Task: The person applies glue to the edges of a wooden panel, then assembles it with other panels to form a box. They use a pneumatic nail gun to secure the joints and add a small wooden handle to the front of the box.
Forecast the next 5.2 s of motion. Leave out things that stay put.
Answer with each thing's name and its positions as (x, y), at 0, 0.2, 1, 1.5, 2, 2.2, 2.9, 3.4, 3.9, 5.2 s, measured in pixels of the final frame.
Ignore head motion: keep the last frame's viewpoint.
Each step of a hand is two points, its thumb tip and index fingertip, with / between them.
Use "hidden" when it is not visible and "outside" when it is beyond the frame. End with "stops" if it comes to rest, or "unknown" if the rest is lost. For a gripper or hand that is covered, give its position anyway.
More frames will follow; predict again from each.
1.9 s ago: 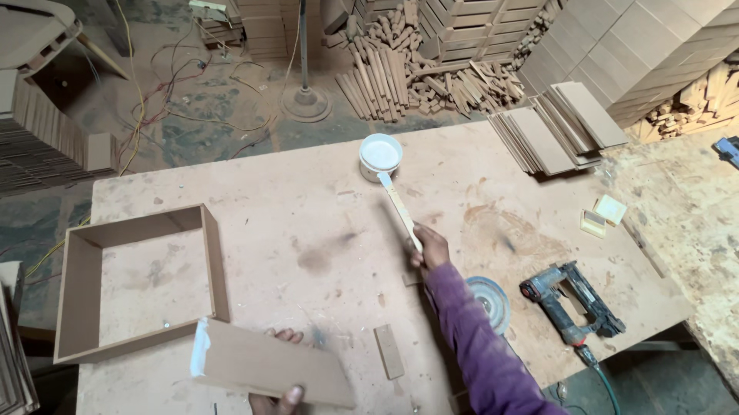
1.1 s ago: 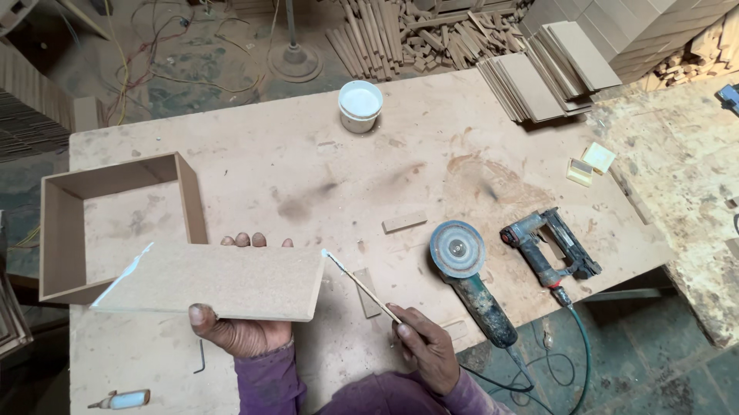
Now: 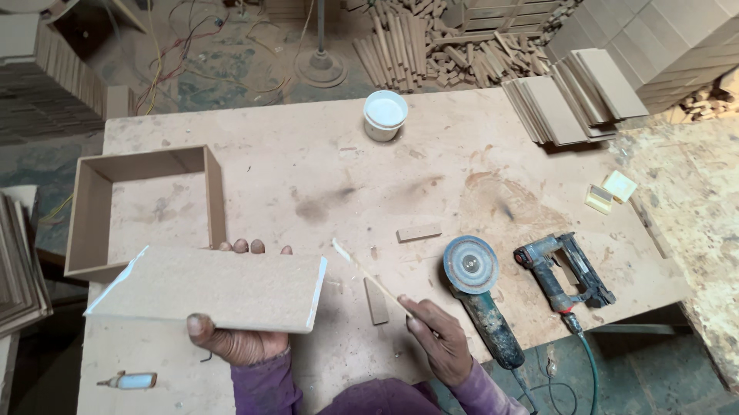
wooden glue spreader stick: (372, 278) (355, 321) (339, 295) (401, 189) (401, 115) (406, 131) (402, 213) (378, 278) (371, 295) (364, 294)
MDF panel with glued ends: (214, 287) (214, 282) (216, 277) (193, 283) (215, 299) (214, 297) (252, 265) (298, 269) (302, 294) (315, 286)
MDF panel with glued ends: (214, 290) (213, 286) (214, 284) (192, 292) (215, 306) (215, 304) (255, 269) (298, 268) (302, 289) (313, 283)
left hand: (199, 319)/(216, 249) (205, 308)/(212, 249) (199, 303)/(218, 248) (185, 297)/(200, 260) (174, 294)/(199, 268) (175, 308)/(209, 270) (202, 279)/(248, 241) (250, 279)/(286, 240) (251, 307)/(295, 258) (263, 293)/(309, 258)
right hand: (412, 323)/(403, 299) (402, 363)/(392, 340) (388, 340)/(379, 314) (428, 218)/(426, 197) (398, 112)/(399, 107) (406, 120)/(407, 114) (423, 241)/(405, 232) (402, 330)/(405, 304) (392, 344)/(400, 317) (379, 337)/(390, 312)

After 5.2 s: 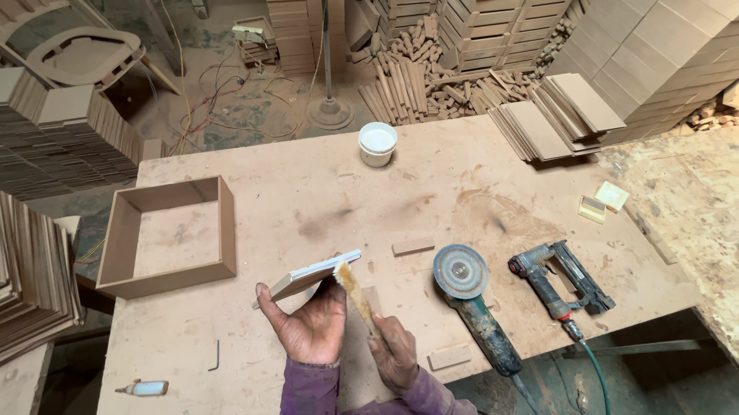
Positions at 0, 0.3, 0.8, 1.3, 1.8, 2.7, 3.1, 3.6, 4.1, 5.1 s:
wooden glue spreader stick: (359, 302) (334, 298) (321, 297) (390, 161) (381, 146) (387, 153) stops
MDF panel with glued ends: (303, 280) (305, 272) (307, 265) (296, 321) (307, 306) (294, 324) (266, 325) (267, 307) stops
MDF panel with glued ends: (305, 284) (304, 275) (303, 263) (289, 312) (301, 295) (323, 311) (361, 299) (359, 304) (374, 285) (419, 276)
angle grinder: (475, 307) (475, 307) (475, 307) (475, 307) (475, 307) (475, 307) (475, 307) (458, 308) (502, 314) (663, 268)
left hand: (258, 289)/(302, 263) (258, 282)/(300, 259) (260, 268)/(311, 249) (259, 301)/(291, 292) (289, 281)/(315, 279) (310, 315)/(305, 299) (318, 312)/(274, 286) (337, 294)/(343, 300) (358, 264)/(360, 274) (396, 241)/(396, 251)
right hand: (368, 336)/(376, 309) (352, 331)/(352, 305) (350, 319)/(344, 297) (386, 166)/(393, 153) (364, 144)/(379, 125) (315, 331)/(333, 288) (353, 320)/(369, 278) (463, 329)/(485, 302) (526, 347)/(539, 318) (669, 237)/(683, 254)

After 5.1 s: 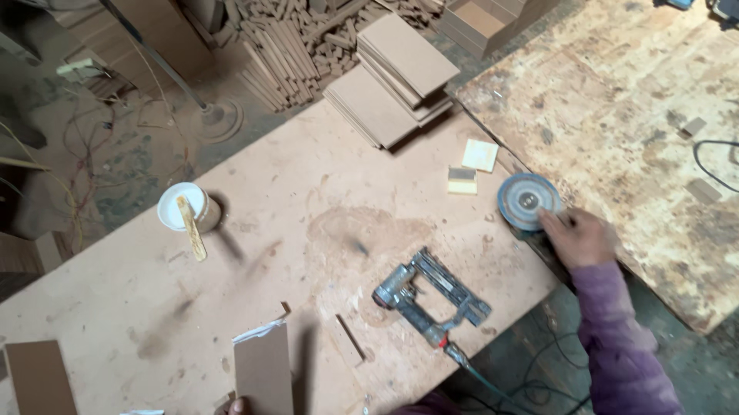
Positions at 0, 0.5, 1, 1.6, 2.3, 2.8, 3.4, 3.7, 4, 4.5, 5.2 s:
MDF panel with glued ends: (263, 371) (268, 365) (273, 360) (260, 409) (236, 407) outside (241, 403) (295, 389) (361, 366) (372, 361) (399, 371)
plain MDF panel: (410, 54) (402, 49) (400, 55) (318, 210) (341, 383) (309, 393) outside outside outside outside (224, 408)
plain MDF panel: hidden hidden (402, 61) (338, 229) stops
right hand: (528, 213)/(552, 222) (395, 90)/(429, 49) (400, 101)/(428, 73) (351, 217)/(348, 209) (357, 409)/(365, 392) (312, 405)/(326, 364) outside/(305, 388) (309, 400)/(313, 374) (362, 385)/(367, 366) (374, 381)/(379, 360) (399, 387)/(404, 370)

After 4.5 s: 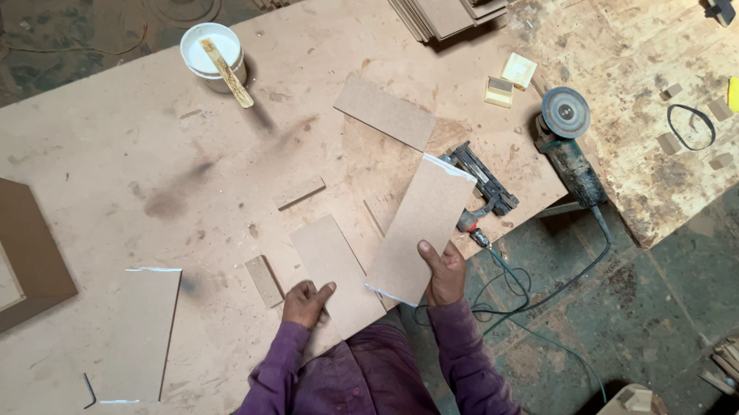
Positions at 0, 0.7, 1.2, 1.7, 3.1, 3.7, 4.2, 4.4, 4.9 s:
MDF panel with glued ends: (420, 231) (439, 244) (403, 240) (378, 225) (364, 229) (364, 231) (368, 225) (363, 225) (359, 232)
plain MDF panel: (337, 274) (276, 257) (291, 244) (291, 191) (251, 196) stops
left hand: (338, 275)/(322, 292) (293, 280)/(287, 259) (277, 255)/(271, 241) (282, 206)/(279, 198) (385, 230)/(374, 181) (370, 214)/(339, 162) (349, 216)/(303, 167) (373, 221)/(337, 169) (329, 187)/(270, 138)
right hand: (424, 245)/(424, 232) (441, 255)/(442, 244) (409, 256)/(414, 246) (384, 236)/(388, 230) (376, 238)/(377, 228) (374, 245)/(373, 233) (378, 238)/(377, 226) (372, 239)/(372, 228) (365, 248)/(366, 244)

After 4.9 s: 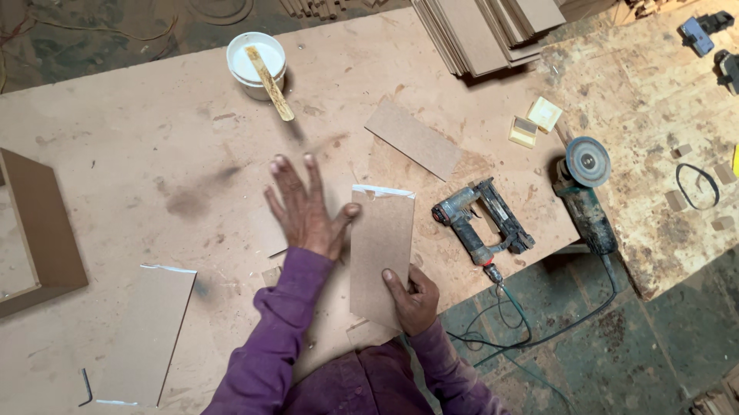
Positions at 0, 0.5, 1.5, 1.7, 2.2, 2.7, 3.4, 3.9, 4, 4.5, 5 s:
MDF panel with glued ends: (381, 256) (371, 259) (368, 253) (384, 243) (404, 259) (397, 241) (393, 229) (393, 228) (394, 226) (403, 235) (396, 241)
plain MDF panel: (289, 221) (289, 221) (289, 221) (289, 221) (325, 208) (329, 203) (335, 199) (338, 198) (338, 202) (334, 209) (324, 212)
left hand: (363, 211)/(311, 155) (420, 264)/(389, 191) (410, 264)/(381, 199) (389, 263)/(372, 218) (303, 236)/(288, 194) (299, 221)/(296, 215) (308, 220)/(308, 213) (306, 222)/(306, 214) (299, 226)/(302, 218) (302, 229)/(299, 220) (299, 227)/(294, 220)
right hand: (386, 273)/(386, 268) (377, 273)/(381, 274) (379, 268)/(381, 268) (388, 259)/(389, 251) (412, 279)/(414, 270) (403, 260)/(408, 252) (400, 253)/(404, 247) (400, 253)/(403, 241) (400, 253)/(404, 239) (408, 293)/(418, 265) (401, 299)/(412, 276)

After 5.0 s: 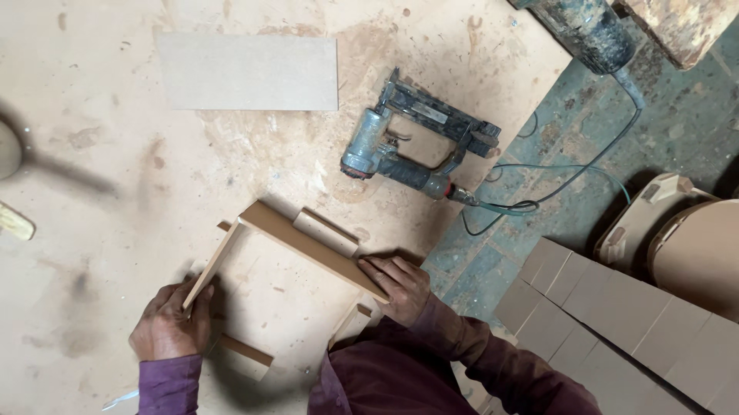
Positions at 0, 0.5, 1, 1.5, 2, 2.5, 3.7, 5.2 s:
MDF panel with glued ends: (120, 407) (120, 407) (120, 407) outside (255, 363) (250, 342) (251, 336) (239, 349)
plain MDF panel: (214, 265) (218, 255) (206, 280) stops
left hand: (206, 287)/(197, 280) (209, 282)/(197, 271) (147, 409)/outside outside (242, 370)/(222, 354) (234, 347)/(194, 336) (236, 337)/(199, 327) (188, 336)/(157, 327)
right hand: (367, 286)/(364, 258) (366, 276)/(361, 257) (394, 307)/(398, 293) (294, 372)/(282, 369) outside/(282, 377) (294, 397)/(279, 350) (295, 387)/(276, 346) (285, 406)/(273, 345)

